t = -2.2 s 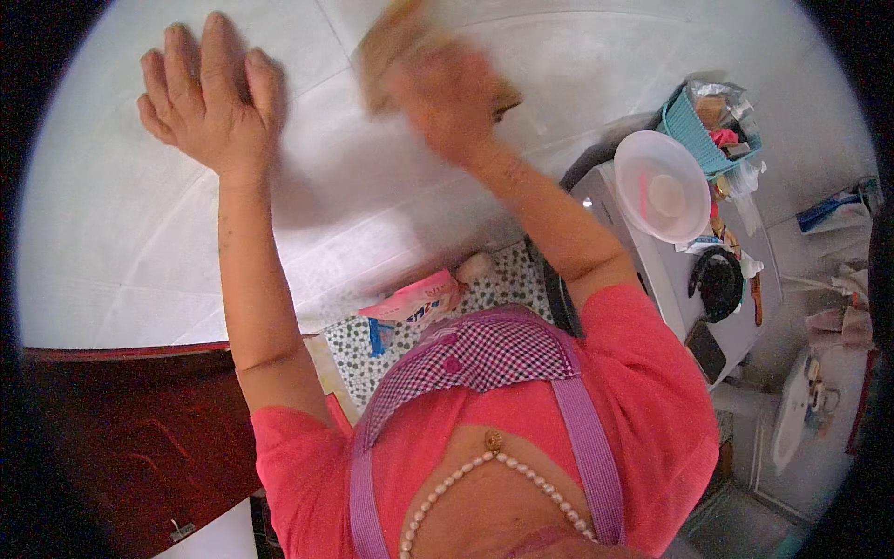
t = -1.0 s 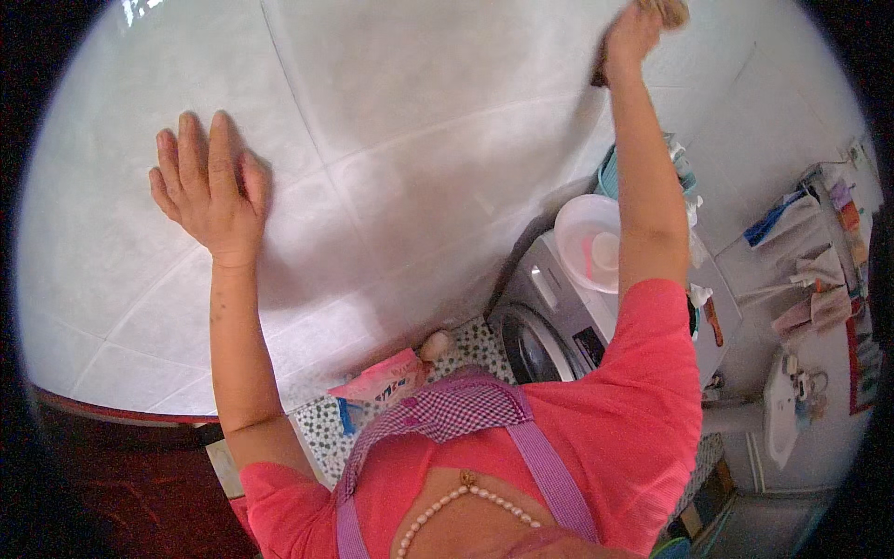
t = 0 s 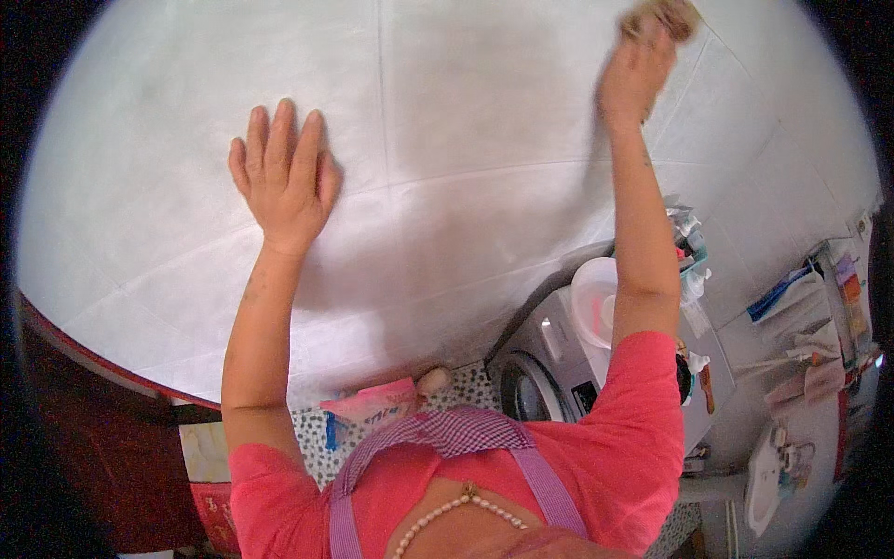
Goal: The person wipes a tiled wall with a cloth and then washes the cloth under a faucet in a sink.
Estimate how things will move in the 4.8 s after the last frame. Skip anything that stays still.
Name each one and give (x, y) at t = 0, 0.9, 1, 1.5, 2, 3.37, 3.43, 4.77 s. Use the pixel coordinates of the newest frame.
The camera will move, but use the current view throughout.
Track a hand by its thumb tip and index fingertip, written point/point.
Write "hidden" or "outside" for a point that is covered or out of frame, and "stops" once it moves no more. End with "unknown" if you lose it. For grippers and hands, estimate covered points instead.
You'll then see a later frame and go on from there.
tan patterned cloth: (654, 31) (296, 121) (328, 214) (191, 82) (235, 178) (339, 272) (356, 269) (359, 198)
left hand: (314, 149)/(316, 111) (223, 174)/(191, 151) (215, 181)/(185, 158) (207, 204)/(170, 188) (210, 222)/(177, 192) (339, 272)/(336, 208) (345, 278)/(343, 223) (199, 264)/(193, 249)
right hand: (625, 42)/(638, 19) (299, 149)/(257, 138) (329, 237)/(297, 236) (169, 98)/(141, 85) (254, 221)/(213, 215) (368, 228)/(343, 199) (391, 222)/(371, 195) (367, 206)/(347, 194)

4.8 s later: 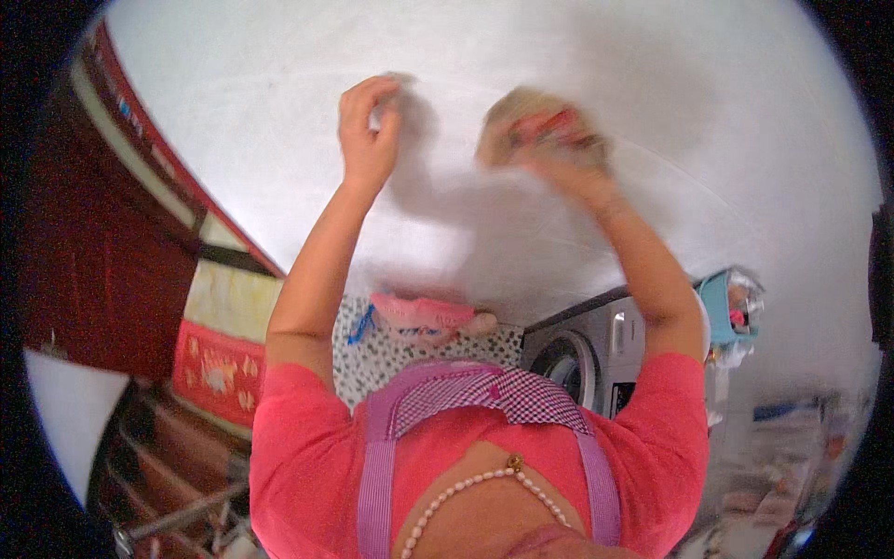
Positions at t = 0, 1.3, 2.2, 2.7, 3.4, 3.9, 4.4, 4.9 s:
tan patterned cloth: (539, 133) outside (148, 10) (159, 7) outside outside outside outside
left hand: (389, 105)/(394, 87) (228, 284)/(230, 274) (203, 187)/(210, 166) (201, 191)/(209, 172) (134, 54)/(103, 55) (135, 34)/(114, 42) (143, 35)/(115, 41) (143, 33)/(114, 39)
right hand: (542, 143)/(530, 124) (267, 25)/(243, 15) (134, 27)/(132, 1) (138, 37)/(134, 22) outside (423, 16)/outside outside (197, 6)/outside

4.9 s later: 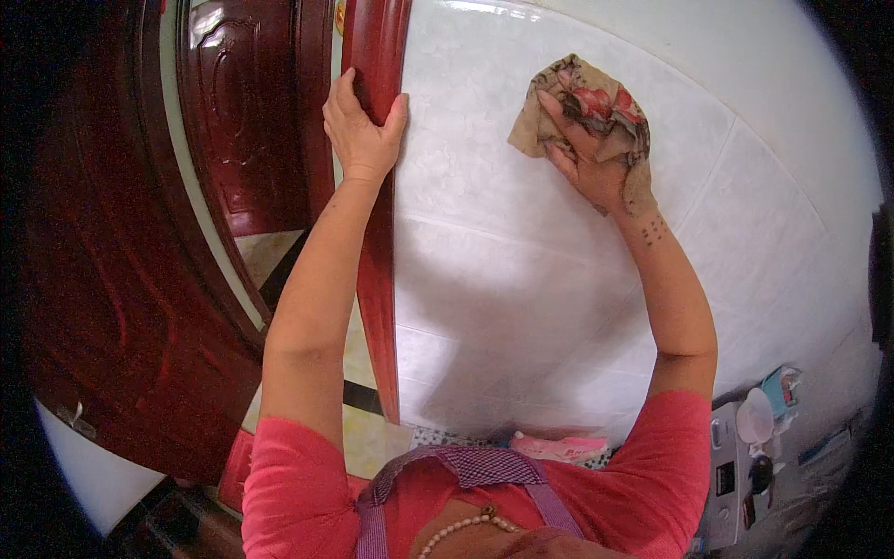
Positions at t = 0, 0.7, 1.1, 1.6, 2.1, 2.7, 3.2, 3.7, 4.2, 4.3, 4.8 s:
tan patterned cloth: (587, 119) (480, 22) (601, 46) (526, 36) (684, 86) (740, 147) (800, 195) (820, 234) (811, 228) (817, 237) (834, 264)
left hand: (403, 99)/(350, 70) (405, 100)/(350, 73) (404, 99)/(349, 73) (405, 98)/(355, 73) (400, 96)/(351, 72) (477, 118)/(453, 76) (672, 162)/(682, 123) (663, 148)/(677, 115) (653, 149)/(655, 105) (650, 148)/(653, 106) (768, 221)/(792, 208)
right hand: (555, 144)/(544, 95) (437, 1)/outside (552, 16)/outside (474, 12)/outside (649, 71)/(651, 42) (700, 90)/(702, 71) (790, 158)/(786, 146) (813, 190)/(816, 179) (804, 182)/(808, 167) (811, 196)/(816, 182) (834, 237)/(839, 229)

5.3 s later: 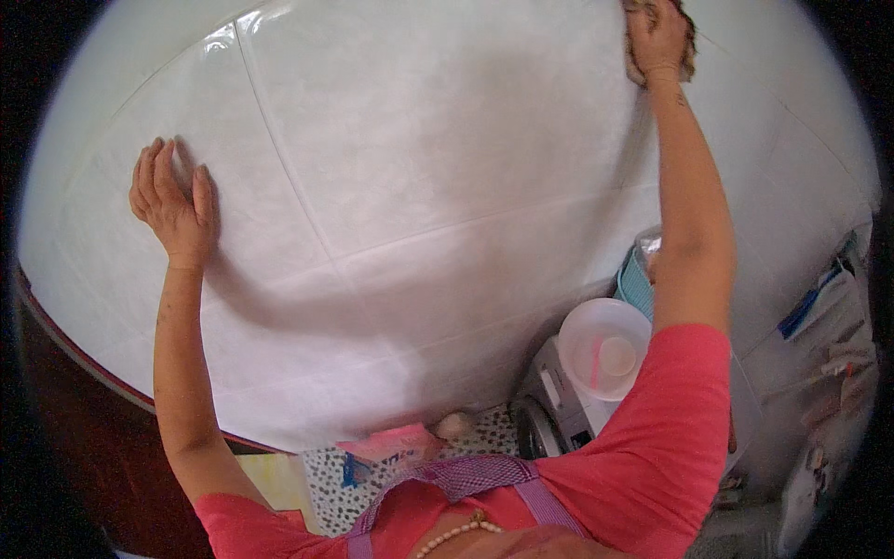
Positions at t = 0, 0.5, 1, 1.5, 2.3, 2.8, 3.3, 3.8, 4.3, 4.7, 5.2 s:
tan patterned cloth: (664, 39) (709, 56) (675, 20) (433, 67) (249, 345) (251, 395) (282, 418) (302, 423) (316, 436) (379, 408) (591, 311)
left hand: (199, 162)/(170, 134) (194, 175)/(172, 147) (204, 168)/(183, 143) (292, 172)/(268, 137) (198, 360)/(234, 335) (245, 391)/(258, 378) (263, 419)/(277, 405) (278, 426)/(285, 404) (298, 421)/(306, 398) (305, 370)/(303, 345) (326, 289)/(308, 262)
right hand: (640, 5)/outside (703, 27)/(712, 22) outside (410, 36)/(431, 17) (253, 297)/(237, 304) (271, 407)/(247, 385) (293, 431)/(288, 410) (314, 427)/(310, 408) (324, 444)/(320, 413) (384, 432)/(394, 391) (605, 296)/(628, 273)

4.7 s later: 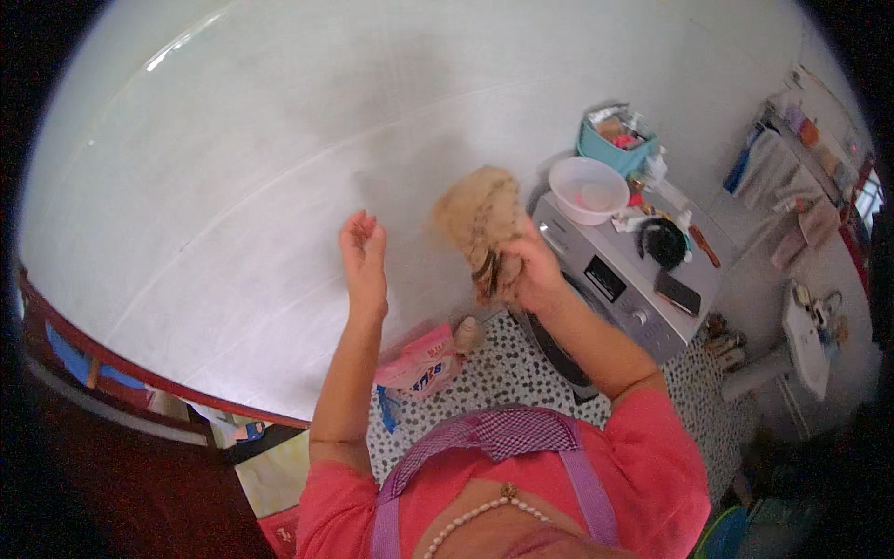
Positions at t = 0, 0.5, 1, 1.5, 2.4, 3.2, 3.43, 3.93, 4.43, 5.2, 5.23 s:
tan patterned cloth: (482, 226) (619, 97) (639, 28) outside outside (242, 12) (140, 137) (280, 256) (350, 288) (274, 284) (259, 276)
left hand: (378, 228)/(361, 212) (419, 100)/(408, 70) (443, 56)/(453, 32) (439, 71)/(444, 48) (488, 70)/(491, 45) (314, 196)/(303, 169) (224, 253)/(212, 231) (210, 272)/(239, 229) (292, 291)/(295, 263) (289, 381)/(253, 344) (273, 387)/(238, 353)
right hand: (501, 242)/(489, 205) (628, 78)/(631, 71) (642, 11)/(643, 8) outside outside (161, 2)/(168, 3) (115, 56)/(100, 89) (230, 208)/(247, 216) (410, 281)/(390, 274) (282, 280)/(269, 262) (264, 274)/(255, 253)

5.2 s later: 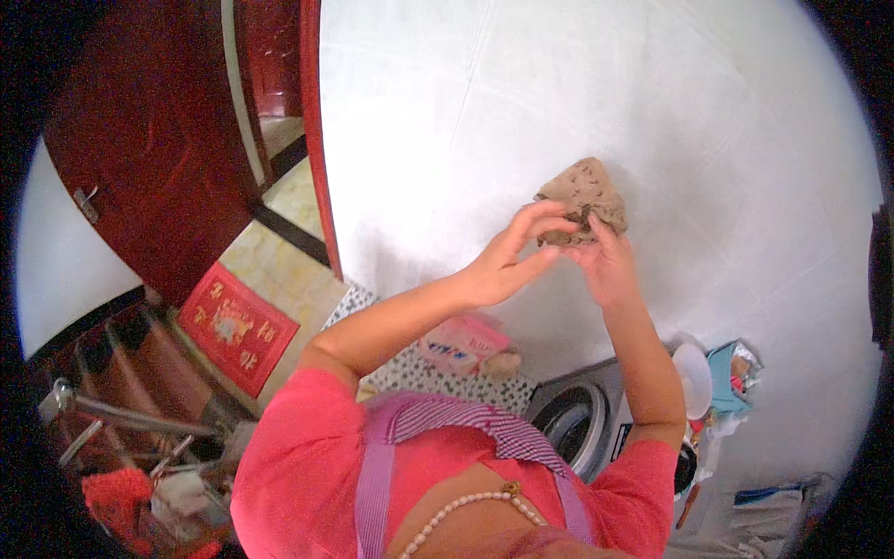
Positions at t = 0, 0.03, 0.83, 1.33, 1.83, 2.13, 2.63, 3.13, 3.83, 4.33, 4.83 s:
tan patterned cloth: (581, 201) (579, 187) outside outside (653, 157) (555, 274) (562, 438) (462, 495) outside outside outside
left hand: (550, 246)/(557, 206) (535, 235)/(541, 196) (340, 141)/(359, 144) (336, 162)/(352, 170) (413, 184)/(425, 199) (517, 255)/(520, 272) (569, 395)/(570, 399) (428, 489)/(512, 492) outside outside outside
right hand: (599, 208)/(587, 189) (595, 193)/(586, 176) outside (393, 11)/(380, 3) (638, 147)/(660, 141) (555, 269)/(561, 260) (565, 442)/(575, 423) (453, 538)/(493, 489) outside unknown

